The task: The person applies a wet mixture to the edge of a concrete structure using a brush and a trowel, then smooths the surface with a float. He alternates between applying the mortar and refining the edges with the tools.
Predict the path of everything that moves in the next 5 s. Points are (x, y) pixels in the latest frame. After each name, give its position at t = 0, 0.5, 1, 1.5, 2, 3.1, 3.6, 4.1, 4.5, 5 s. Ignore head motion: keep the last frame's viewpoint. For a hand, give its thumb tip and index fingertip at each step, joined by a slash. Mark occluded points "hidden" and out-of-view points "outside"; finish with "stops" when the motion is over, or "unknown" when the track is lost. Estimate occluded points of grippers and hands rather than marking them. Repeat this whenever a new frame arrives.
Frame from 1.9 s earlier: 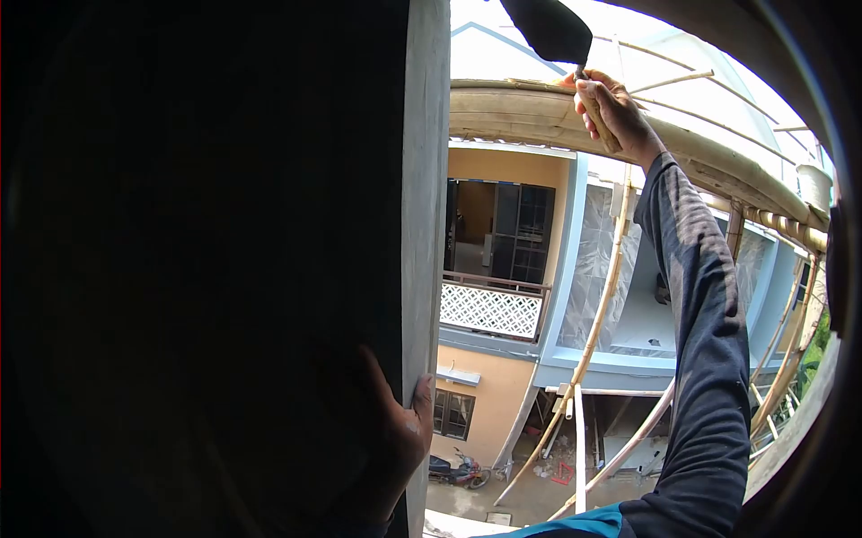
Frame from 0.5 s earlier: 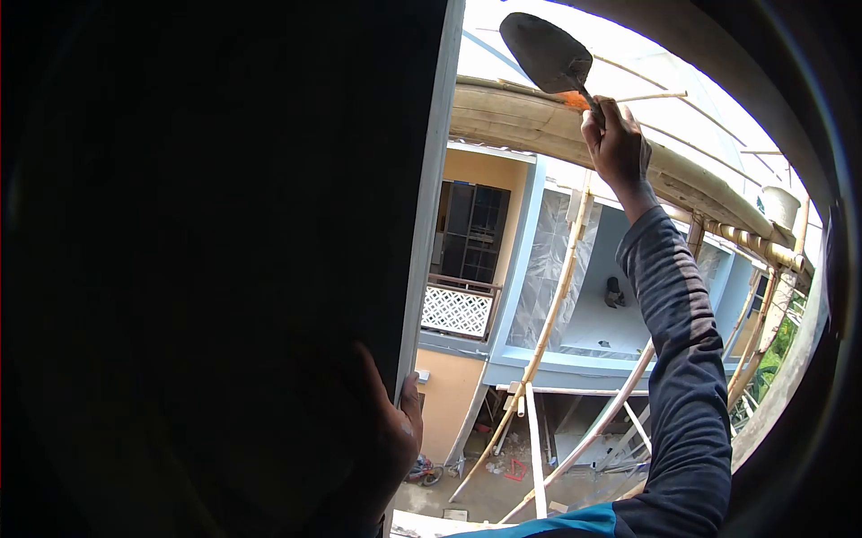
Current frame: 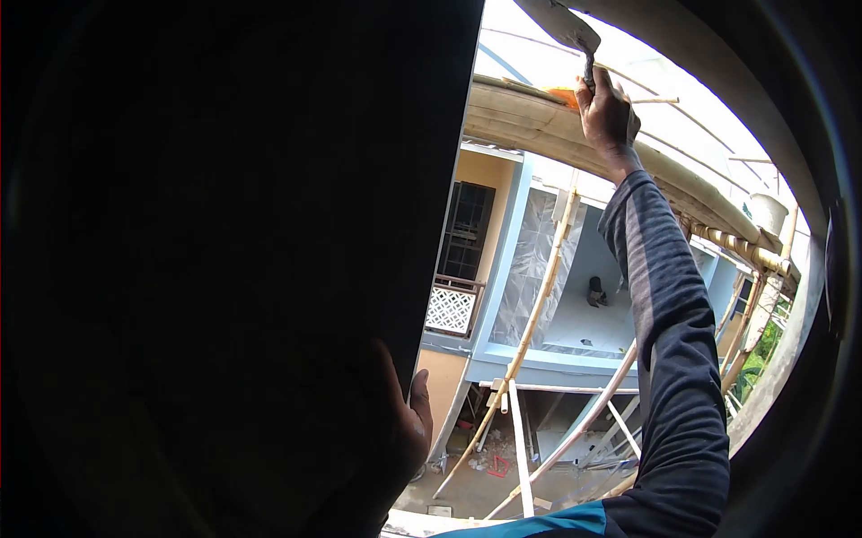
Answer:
trowel with wooden handle: (587, 48) (603, 55) (591, 45) (594, 53) (606, 46) (604, 61) (618, 99) (597, 37) (621, 47) (618, 90)
left hand: (427, 369)/(385, 336) (428, 370)/(386, 342) (424, 374)/(376, 339) (418, 379)/(369, 342) (416, 379)/(368, 341) (414, 373)/(367, 333) (419, 371)/(370, 333) (417, 371)/(369, 334) stops
right hand: (578, 79)/(590, 75) (594, 84)/(603, 78) (586, 75)/(601, 67) (597, 87)/(603, 68) (599, 69)/(610, 52) (609, 85)/(615, 69) (608, 126)/(618, 117) (591, 65)/(602, 57) (606, 78)/(615, 69) (603, 114)/(613, 112)

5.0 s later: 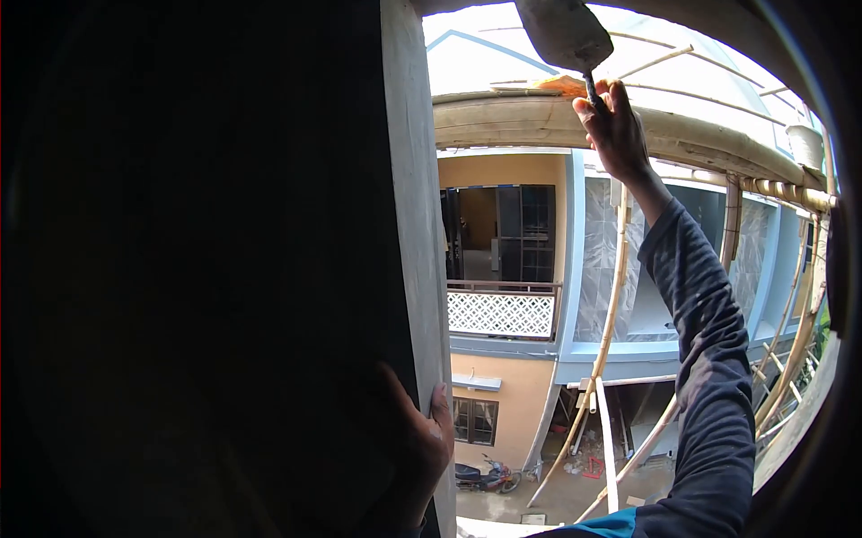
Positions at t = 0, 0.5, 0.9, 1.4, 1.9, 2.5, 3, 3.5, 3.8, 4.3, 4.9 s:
trowel with wooden handle: (585, 67) (477, 75) (538, 66) (486, 50) (668, 66) (576, 71) (603, 23) (513, 36) (558, 30) (707, 47) (670, 41)
right hand: (577, 100)/(590, 93) (500, 79)/(472, 85) (542, 50)/(533, 44) (497, 52)/(475, 55) (667, 70)/(662, 64) (569, 103)/(581, 94) (591, 49)/(603, 51) (504, 63)/(518, 58) (544, 53)/(556, 52) (697, 65)/(699, 66) (661, 58)/(668, 58)

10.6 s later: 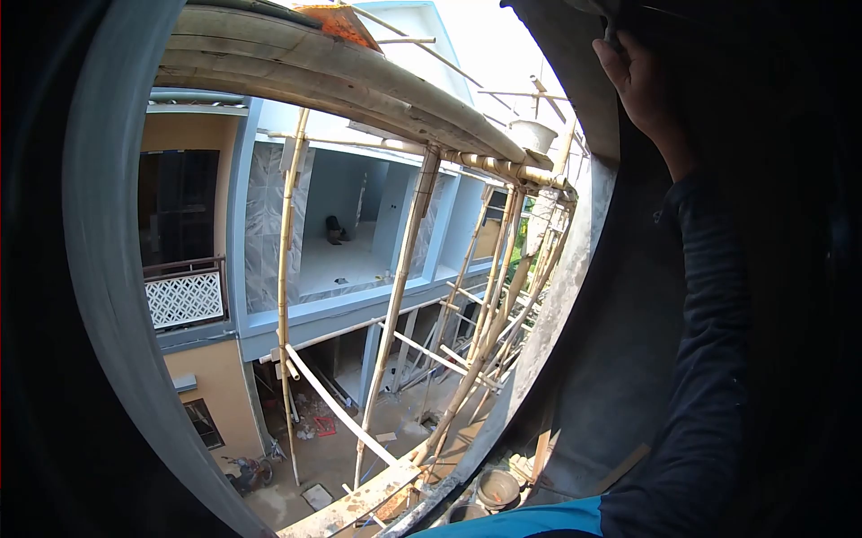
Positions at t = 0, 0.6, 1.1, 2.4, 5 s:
trowel with wooden handle: (607, 19) (586, 1) outside (596, 44) (467, 531)
left hand: (253, 537)/outside (259, 526)/(232, 536) (263, 523)/(234, 536) (265, 532)/(238, 532) unknown
right hand: (594, 45)/(610, 53) (575, 26)/(592, 25) (565, 13)/(584, 15) (603, 69)/(621, 75) unknown

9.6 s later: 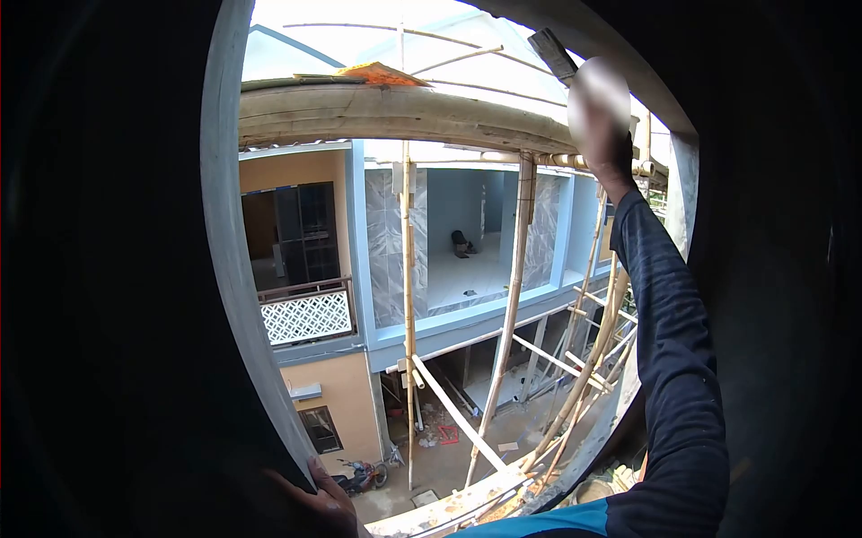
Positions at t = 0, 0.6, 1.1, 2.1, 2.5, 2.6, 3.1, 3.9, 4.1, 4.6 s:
paint brush with wooden handle: (560, 65) (597, 65) (591, 66) (580, 70) (535, 47) (515, 32) (686, 235) (600, 83) (632, 103) (669, 131)
left hand: (305, 468)/(260, 464) (300, 471)/(256, 466) (301, 470)/(256, 465) (321, 473)/(276, 469) (315, 475)/(268, 476) (314, 474)/(274, 468) (310, 459)/(255, 478) (329, 437)/(276, 476) stops
right hand: (582, 103)/(588, 98) (604, 108)/(607, 107) (652, 142)/(652, 148) (585, 90)/(590, 91) (541, 74)/(548, 63) (512, 48)/(521, 36) (684, 247)/(684, 249) (607, 97)/(606, 94) (637, 121)/(638, 117) (660, 138)/(660, 143)

